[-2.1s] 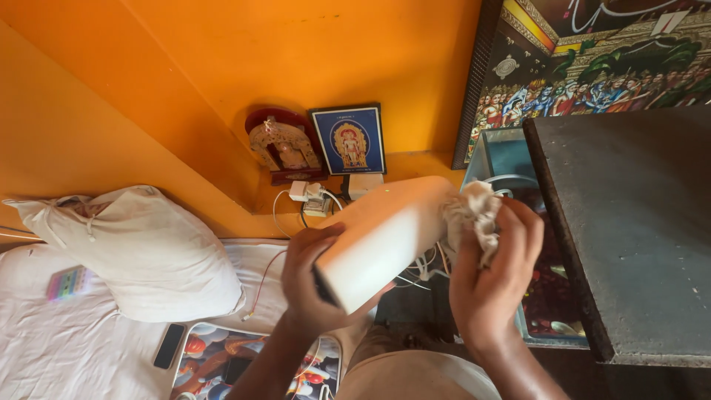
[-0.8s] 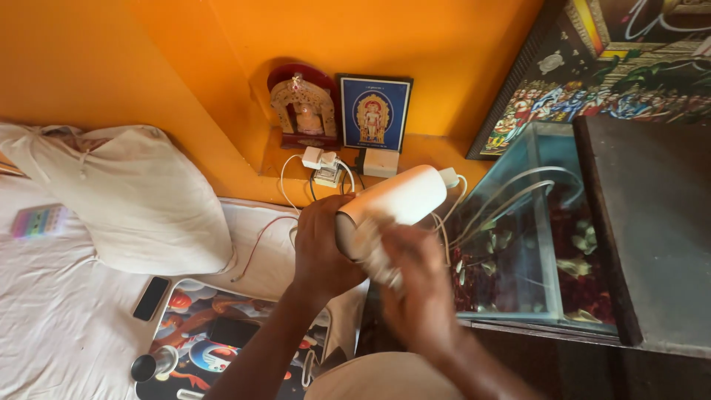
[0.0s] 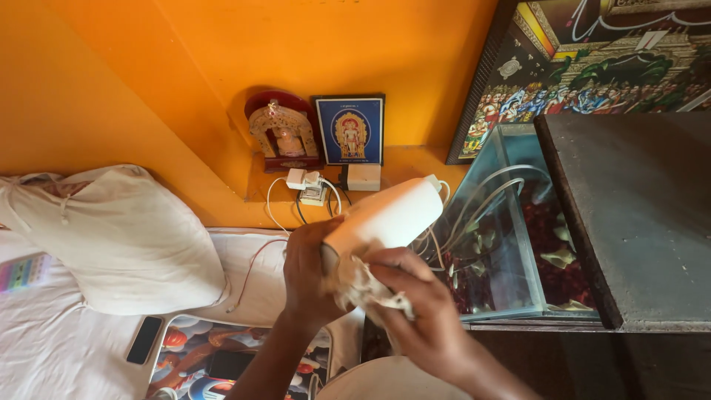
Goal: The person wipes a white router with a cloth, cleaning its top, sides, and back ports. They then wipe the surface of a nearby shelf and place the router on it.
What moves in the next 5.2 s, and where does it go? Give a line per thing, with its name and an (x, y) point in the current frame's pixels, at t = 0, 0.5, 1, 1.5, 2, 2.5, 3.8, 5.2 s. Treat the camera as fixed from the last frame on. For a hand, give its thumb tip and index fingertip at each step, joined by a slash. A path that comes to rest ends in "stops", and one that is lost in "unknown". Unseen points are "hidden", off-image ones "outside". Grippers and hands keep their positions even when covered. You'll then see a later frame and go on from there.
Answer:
white router: (384, 220) (362, 232) (370, 241) (369, 237) (369, 239) (367, 236) (363, 241) (368, 230)
off-white cloth: (362, 284) (397, 254) (456, 192) (342, 347) (432, 211) (374, 358) (421, 225) (446, 252)
left hand: (377, 267)/(334, 223) (367, 269)/(349, 239) (362, 285)/(354, 256) (356, 275)/(352, 251) (359, 274)/(360, 260) (351, 276)/(350, 253) (372, 276)/(352, 241) (369, 259)/(322, 217)
right hand: (378, 300)/(379, 273) (403, 272)/(404, 242) (454, 201)/(456, 185) (367, 358)/(348, 324) (441, 220)/(440, 195) (385, 353)/(364, 326) (431, 243)/(430, 213) (454, 254)/(457, 232)

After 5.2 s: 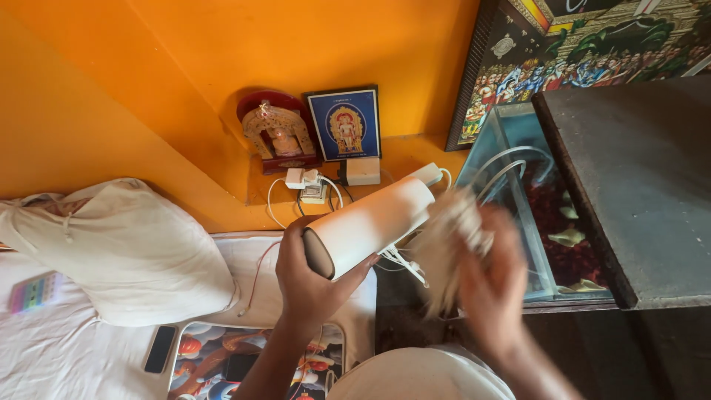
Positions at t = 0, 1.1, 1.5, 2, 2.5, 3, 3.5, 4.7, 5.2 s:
white router: (368, 227) (356, 237) (354, 231) (362, 242) (359, 237) (360, 237) (368, 249) (373, 250) (379, 236)
off-white cloth: (449, 242) (441, 219) (444, 265) (443, 229) (449, 216) (435, 212) (429, 187) (413, 218) (459, 193)
left hand: (371, 255)/(320, 217) (353, 273)/(301, 228) (347, 269)/(291, 228) (364, 283)/(307, 236) (359, 278)/(298, 233) (363, 277)/(305, 232) (374, 283)/(327, 235) (388, 275)/(344, 228) (373, 276)/(323, 228)
right hand: (457, 243)/(458, 220) (443, 251)/(434, 221) (467, 266)/(463, 233) (447, 253)/(439, 212) (456, 238)/(452, 208) (444, 237)/(428, 207) (443, 204)/(440, 166) (429, 233)/(420, 201) (470, 202)/(464, 176)

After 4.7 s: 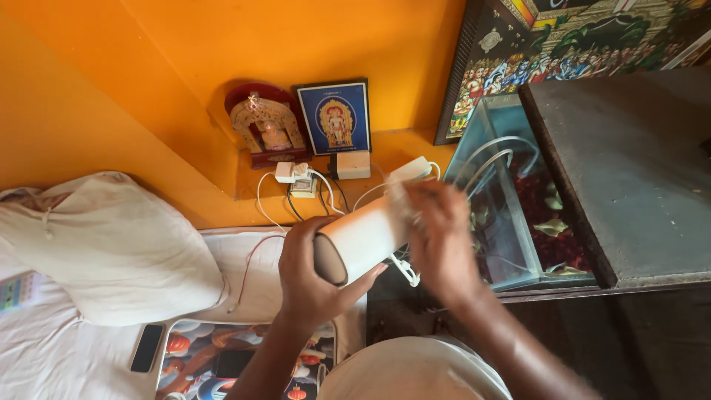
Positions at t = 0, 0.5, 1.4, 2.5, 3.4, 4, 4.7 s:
white router: (361, 239) (367, 225) (349, 229) (349, 235) (362, 220) stops
off-white cloth: (400, 208) (444, 183) (402, 312) (376, 216) (340, 261) (346, 256) (367, 281)
left hand: (377, 264)/(333, 217) (362, 264)/(312, 218) (297, 220)/(299, 219) (331, 248)/(327, 230) (319, 247)/(317, 223) (326, 251)/(317, 225) (312, 256)/(341, 235)
right hand: (416, 222)/(407, 191) (456, 192)/(450, 167) (403, 258)/(376, 255) (373, 225)/(385, 184) (364, 286)/(351, 256) (374, 279)/(352, 252) (393, 315)/(364, 282)

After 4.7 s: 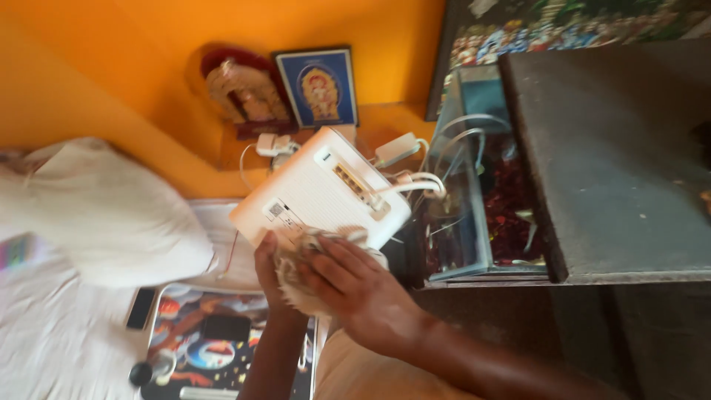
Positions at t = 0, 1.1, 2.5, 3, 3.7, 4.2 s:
white router: (322, 206) (343, 227) (323, 216) (315, 224) (317, 222) (327, 216)
off-white cloth: (311, 267) (311, 245) (305, 268) (345, 289) (339, 285) (301, 255)
left hand: (266, 238)/(302, 217) (296, 267)/(289, 236) (274, 267)/(281, 239) (270, 273)/(271, 244) (279, 266)/(275, 238) (273, 257)/(279, 236)
right hand: (336, 302)/(306, 268) (329, 262)/(303, 225) (336, 287)/(311, 263) (377, 304)/(347, 286) (374, 299)/(344, 280) (327, 279)/(300, 265)

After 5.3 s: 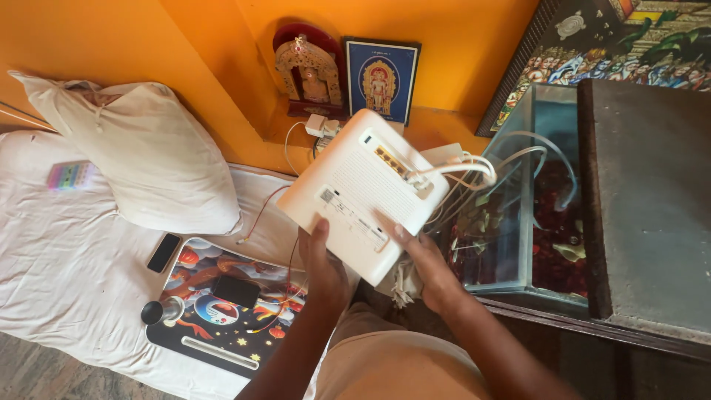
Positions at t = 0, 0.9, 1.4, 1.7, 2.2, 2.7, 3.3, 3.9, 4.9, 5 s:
white router: (362, 196) (353, 231) (359, 197) (347, 200) (354, 192) (351, 193) (346, 191) (344, 195) (355, 184) (351, 192)
off-white cloth: (404, 282) (416, 230) (355, 232) (395, 195) (403, 191) (408, 193) (400, 198) (400, 202) (326, 241) (375, 220)
left hand: (324, 224)/(325, 201) (328, 221)/(335, 202) (331, 201)/(330, 189) (328, 195)/(328, 176) (330, 187)/(332, 168) (329, 188)/(332, 169) (330, 188)/(327, 167) (330, 189)/(325, 170) (321, 184)/(332, 170) (322, 185)/(329, 171)
right hand: (399, 229)/(393, 226) (386, 228)/(412, 219) (323, 276)/(316, 234) (397, 227)/(385, 189) (412, 224)/(400, 184) (411, 231)/(394, 197) (414, 232)/(395, 201) (410, 238)/(392, 208) (343, 269)/(312, 240) (376, 242)/(357, 218)

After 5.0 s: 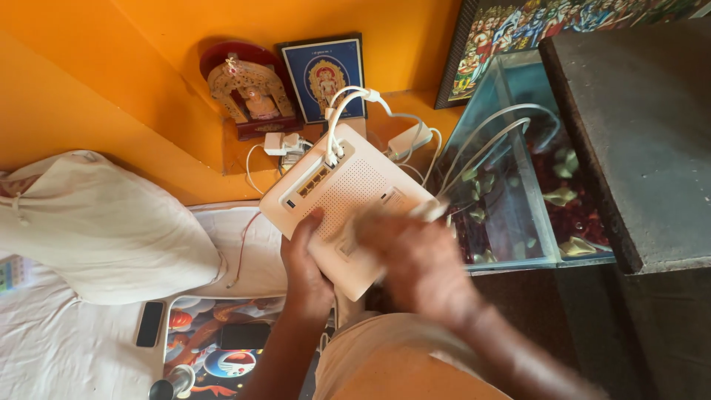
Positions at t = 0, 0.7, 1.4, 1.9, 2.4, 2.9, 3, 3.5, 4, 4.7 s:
white router: (348, 209) (347, 215) (351, 231) (356, 239) (366, 236) (360, 218) (358, 222) (361, 211) stops
off-white cloth: (383, 231) (399, 180) (412, 199) (399, 194) (414, 159) (374, 227) (381, 203) (345, 216) (419, 180) (416, 205)
left hand: (317, 213)/(317, 194) (330, 220)/(311, 199) (317, 228)/(318, 202) (322, 234)/(323, 204) (335, 229)/(333, 202) (347, 214)/(331, 195) (354, 219)/(334, 196) (351, 218)/(334, 199) (348, 208)/(336, 195) (339, 202)/(331, 191)
right hand: (391, 252)/(365, 234) (411, 218)/(393, 181) (422, 232)/(419, 196) (415, 218)/(399, 190) (429, 196)/(419, 160) (401, 262)/(371, 232) (407, 235)/(383, 194) (381, 248)/(345, 222) (434, 220)/(418, 193) (430, 231)/(409, 200)

